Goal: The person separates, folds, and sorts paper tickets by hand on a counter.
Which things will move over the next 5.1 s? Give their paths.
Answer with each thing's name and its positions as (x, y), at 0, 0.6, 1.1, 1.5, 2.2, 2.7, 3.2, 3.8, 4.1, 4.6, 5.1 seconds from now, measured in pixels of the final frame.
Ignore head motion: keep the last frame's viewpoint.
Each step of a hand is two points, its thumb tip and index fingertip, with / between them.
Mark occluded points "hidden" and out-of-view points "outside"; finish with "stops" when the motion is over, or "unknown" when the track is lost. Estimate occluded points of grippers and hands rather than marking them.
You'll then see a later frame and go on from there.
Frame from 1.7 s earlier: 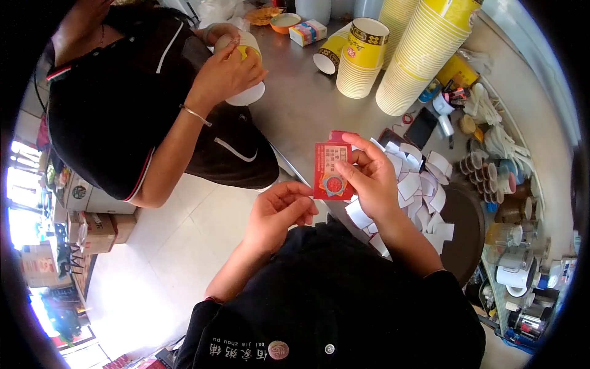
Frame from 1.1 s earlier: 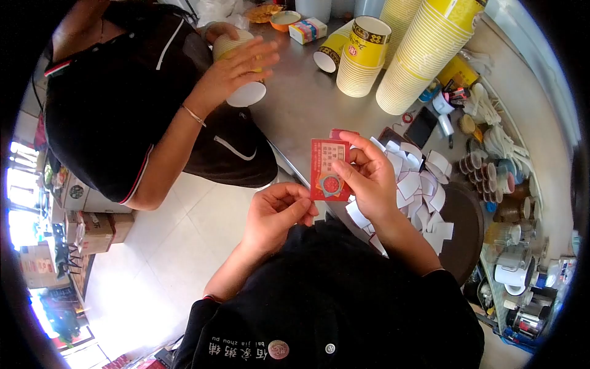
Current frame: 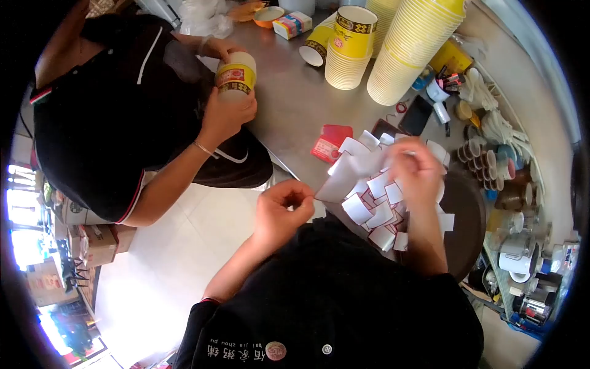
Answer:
red printed sticker ticket: (371, 161) (414, 129) (366, 120) (310, 122) (216, 35) hidden hidden hidden hidden hidden hidden
red printed sticker ticket: (325, 149) (325, 149) (303, 164) (307, 168) (316, 179) (311, 182) (292, 200) (442, 155) (464, 145) (416, 136) (365, 140)
red printed sticker ticket: hidden hidden hidden hidden hidden hidden (324, 148) (324, 148) (324, 148) (323, 148) (300, 168)
white backing paper with red edge: (336, 181) (346, 166) (346, 166) hidden hidden hidden hidden hidden hidden hidden hidden
left hand: (313, 201)/(312, 198) (322, 149)/(320, 159) (298, 166)/(297, 169) (301, 179)/(306, 171) (292, 202)/(299, 199) (289, 209)/(293, 208) (291, 209)/(294, 209) (372, 178)/(371, 176) (355, 157)/(356, 161) (319, 151)/(319, 157) (293, 171)/(293, 178)
right hand: (398, 155)/(400, 151) (435, 150)/(434, 143) (392, 144)/(395, 137) (342, 147)/(345, 141) (320, 174)/(320, 149) (313, 180)/(314, 152) (302, 214)/(300, 204) (450, 152)/(451, 147) (477, 161)/(478, 158) (438, 145)/(441, 142) (394, 145)/(394, 138)

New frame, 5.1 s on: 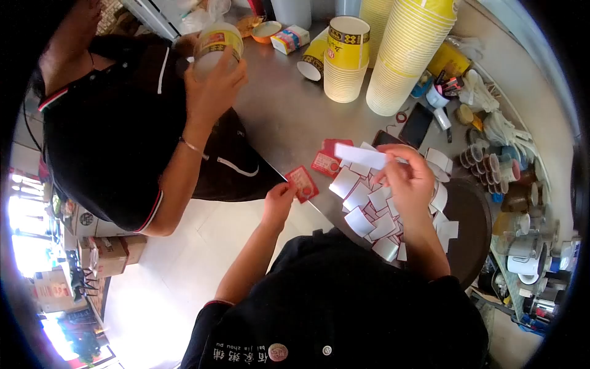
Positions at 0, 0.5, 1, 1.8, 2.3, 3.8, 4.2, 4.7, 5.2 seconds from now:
red printed sticker ticket: (360, 156) (319, 152) (326, 158) hidden hidden hidden hidden hidden hidden
red printed sticker ticket: (301, 184) (292, 216) (294, 216) (307, 210) (303, 211) (387, 160) (357, 154) (332, 136) (312, 146)
red printed sticker ticket: hidden hidden hidden hidden hidden (325, 164) (318, 166) (298, 187) (308, 199)
left hand: (295, 187)/(296, 194) (285, 218)/(288, 223) (285, 217)/(291, 218) (278, 218)/(287, 221) (275, 228)/(280, 227) (332, 177)/(333, 184) (317, 168)/(315, 175) (290, 192)/(299, 188) (293, 196)/(307, 198)
right hand: (388, 160)/(388, 153) (350, 170)/(348, 162) (354, 177)/(353, 170) (306, 208)/(306, 178) (304, 206)/(300, 176) (415, 166)/(419, 159) (385, 158)/(389, 150) (357, 162)/(362, 155) (339, 175)/(342, 167)

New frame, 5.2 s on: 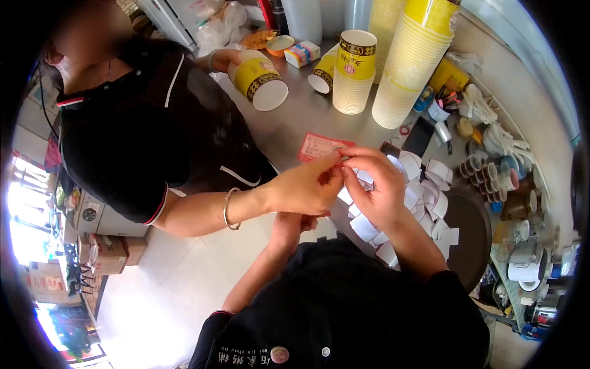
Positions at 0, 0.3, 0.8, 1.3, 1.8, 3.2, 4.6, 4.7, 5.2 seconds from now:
red printed sticker ticket: (324, 148) (221, 61) hidden hidden hidden hidden hidden hidden hidden
red printed sticker ticket: (318, 198) (326, 205) (333, 202) (317, 215) (321, 215) (392, 150) (238, 69) (238, 69) hidden
red printed sticker ticket: hidden hidden hidden (331, 171) (331, 171) (322, 172) (309, 199) (311, 192) (311, 189)
left hand: (303, 196)/(316, 199) (311, 205)/(316, 210) (302, 216)/(308, 215) (302, 218)/(305, 217) (309, 222)/(310, 219) (316, 172)/(314, 176) (302, 207)/(306, 209) (298, 209)/(303, 209) (288, 213)/(293, 210)
right hand: (348, 172)/(351, 164) (331, 194)/(335, 167) (337, 190)/(336, 167) (322, 212)/(326, 198) (334, 212)/(333, 210) (410, 164)/(412, 160) (313, 192)/(314, 171) (316, 187)/(316, 167) (317, 183)/(316, 163)

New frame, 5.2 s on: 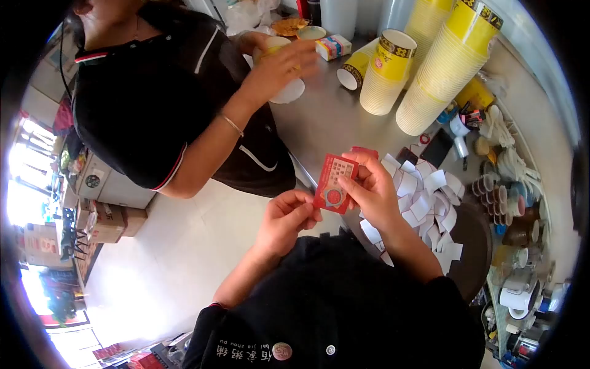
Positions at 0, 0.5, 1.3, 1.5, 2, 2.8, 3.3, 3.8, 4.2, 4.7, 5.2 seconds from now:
red printed sticker ticket: (336, 184) (313, 203) (379, 183) (458, 166) (454, 180) (335, 163) (313, 145) hidden hidden hidden hidden
red printed sticker ticket: hidden (356, 164) (356, 164) (356, 164) (356, 164) (339, 160) (338, 180) (363, 187) (360, 186) (343, 203) (342, 200)
white backing paper with red edge: hidden hidden (348, 198) (382, 205) (376, 204) hidden hidden hidden hidden hidden hidden
left hand: (309, 204)/(313, 202) (310, 209)/(313, 206) (327, 209)/(325, 208) (368, 209)/(366, 208) (358, 179)/(356, 186) (332, 171)/(335, 173) (325, 182)/(329, 184) (333, 203)/(340, 200) (331, 204)/(335, 203) (330, 205)/(332, 204) (333, 207)/(333, 208)
right hand: (343, 178)/(344, 158) (327, 198)/(329, 175) (396, 183)/(400, 177) (471, 183)/(473, 178) (467, 196)/(468, 192) (361, 182)/(365, 173) (356, 190)/(368, 164) (360, 184)/(364, 161) (357, 183)/(361, 160) (345, 192)/(354, 169) (345, 210)/(346, 204)

